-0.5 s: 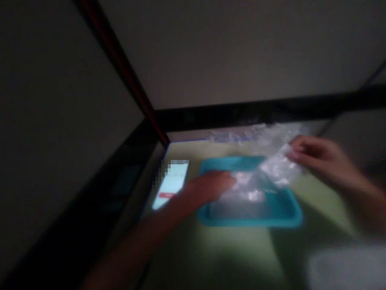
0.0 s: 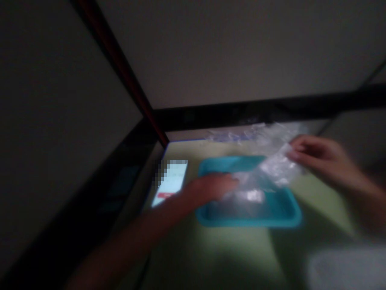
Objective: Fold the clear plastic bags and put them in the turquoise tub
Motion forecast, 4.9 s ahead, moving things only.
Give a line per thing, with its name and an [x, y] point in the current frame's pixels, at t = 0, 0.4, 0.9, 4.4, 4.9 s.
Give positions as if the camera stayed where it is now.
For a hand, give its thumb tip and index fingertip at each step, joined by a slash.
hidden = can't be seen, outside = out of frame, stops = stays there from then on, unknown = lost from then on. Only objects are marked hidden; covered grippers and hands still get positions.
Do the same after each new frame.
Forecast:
turquoise plastic tub: [249, 195] [249, 195] [249, 195] [235, 178] [220, 168]
folded clear plastic bag: [279, 169] [278, 168] [272, 172] [215, 149] [215, 149]
right hand: [286, 154]/[288, 158] [286, 154]/[288, 158] [276, 158]/[280, 162] [249, 168]/[240, 168] [247, 145]/[239, 138]

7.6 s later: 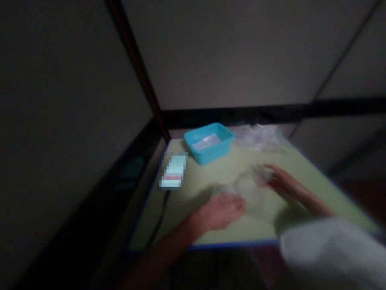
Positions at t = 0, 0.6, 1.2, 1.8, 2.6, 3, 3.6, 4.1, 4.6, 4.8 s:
clear plastic bag: [242, 190] [237, 205] [233, 201] [232, 200] [233, 199] [234, 199] [228, 198] stops
left hand: [234, 214]/[242, 215] [234, 207]/[242, 201] [236, 214]/[237, 179] [232, 182]/[233, 171] [234, 216]/[239, 200] [231, 217]/[238, 203] [228, 222]/[233, 219] [246, 238]/[252, 218] [245, 266]/[253, 238] [245, 282]/[254, 253]
right hand: [271, 166]/[262, 167] [268, 175]/[265, 178] [247, 201]/[238, 196] [243, 195]/[232, 185] [265, 193]/[253, 183] [274, 200]/[262, 187] [260, 192]/[253, 191] [248, 191]/[237, 186] [254, 210]/[240, 197] [254, 209]/[240, 197]

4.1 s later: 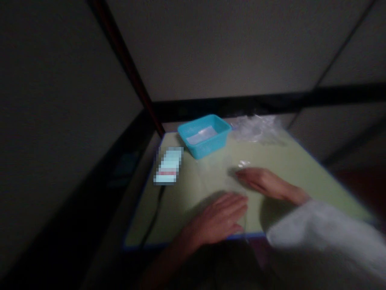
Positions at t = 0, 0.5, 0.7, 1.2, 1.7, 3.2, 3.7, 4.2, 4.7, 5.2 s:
left hand: [242, 230]/[248, 211] [240, 257]/[249, 230] [239, 272]/[249, 244] [244, 231]/[250, 212] [199, 166]/[199, 169] [201, 194]/[203, 180] [219, 197]/[220, 177] [207, 180]/[213, 178] [209, 181]/[214, 183] [210, 178]/[212, 181]
right hand: [245, 184]/[234, 180] [250, 202]/[237, 190] [250, 202]/[236, 190] [250, 178]/[241, 167] [249, 179]/[240, 169] [232, 187]/[223, 171] [234, 193]/[226, 169] [251, 215]/[242, 210] [256, 241]/[237, 219] [254, 208]/[238, 206]

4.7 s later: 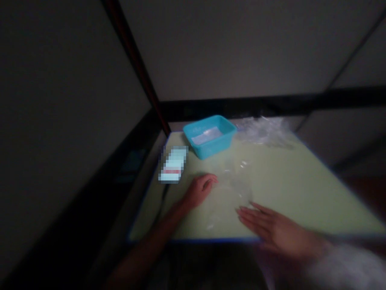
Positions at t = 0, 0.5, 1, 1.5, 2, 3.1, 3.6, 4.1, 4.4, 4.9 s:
clear plastic bag: [231, 198] [232, 195] [232, 179] stops
left hand: [212, 181]/[217, 183] [214, 179]/[215, 181] [213, 177]/[215, 186] [216, 186]/[215, 191] [215, 179]/[211, 183] [218, 184]/[211, 171] [216, 186]/[210, 171] [215, 188]/[209, 172] [224, 199]/[226, 180] [229, 214]/[226, 185]
right hand: [259, 246]/[240, 222] [258, 211]/[242, 208] unknown

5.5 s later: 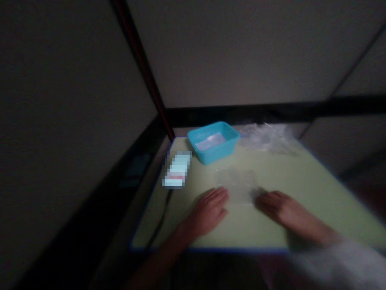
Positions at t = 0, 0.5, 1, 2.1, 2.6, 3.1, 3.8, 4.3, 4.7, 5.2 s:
clear plastic bag: [237, 187] [239, 185] [239, 191] hidden [236, 191] [236, 192] [236, 191] [234, 189] [234, 181] [233, 177]
left hand: [226, 212]/[232, 199] [226, 209]/[232, 200] [217, 191]/[221, 192] unknown
right hand: [264, 209]/[255, 208] [265, 205]/[256, 200] [272, 198]/[266, 199] [263, 197]/[269, 204] [248, 198]/[239, 173] [264, 211]/[257, 210] [263, 201]/[253, 201] [258, 194]/[246, 194] [252, 183]/[255, 189] [251, 178]/[250, 172]

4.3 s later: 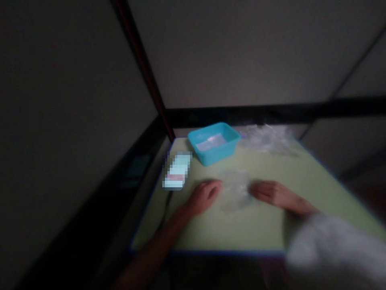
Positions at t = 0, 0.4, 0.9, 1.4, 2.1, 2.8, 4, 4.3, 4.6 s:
clear plastic bag: [235, 191] [235, 183] [233, 178] [234, 179] [235, 179] [234, 183] [234, 189] stops
left hand: [218, 190]/[224, 188] [217, 183]/[221, 180] [214, 183]/[217, 173] [216, 184]/[218, 173] [247, 188]/[240, 172] [234, 193]/[226, 173] [230, 196]/[235, 198] [235, 206]/[236, 196] [231, 198]/[236, 196]
right hand: [259, 196]/[247, 195] [253, 185]/[256, 191] [252, 180]/[251, 173] [251, 178]/[249, 170] [244, 189]/[240, 172] [243, 191]/[240, 173] [252, 199]/[249, 204] [249, 199]/[244, 201] [247, 202]/[245, 201]

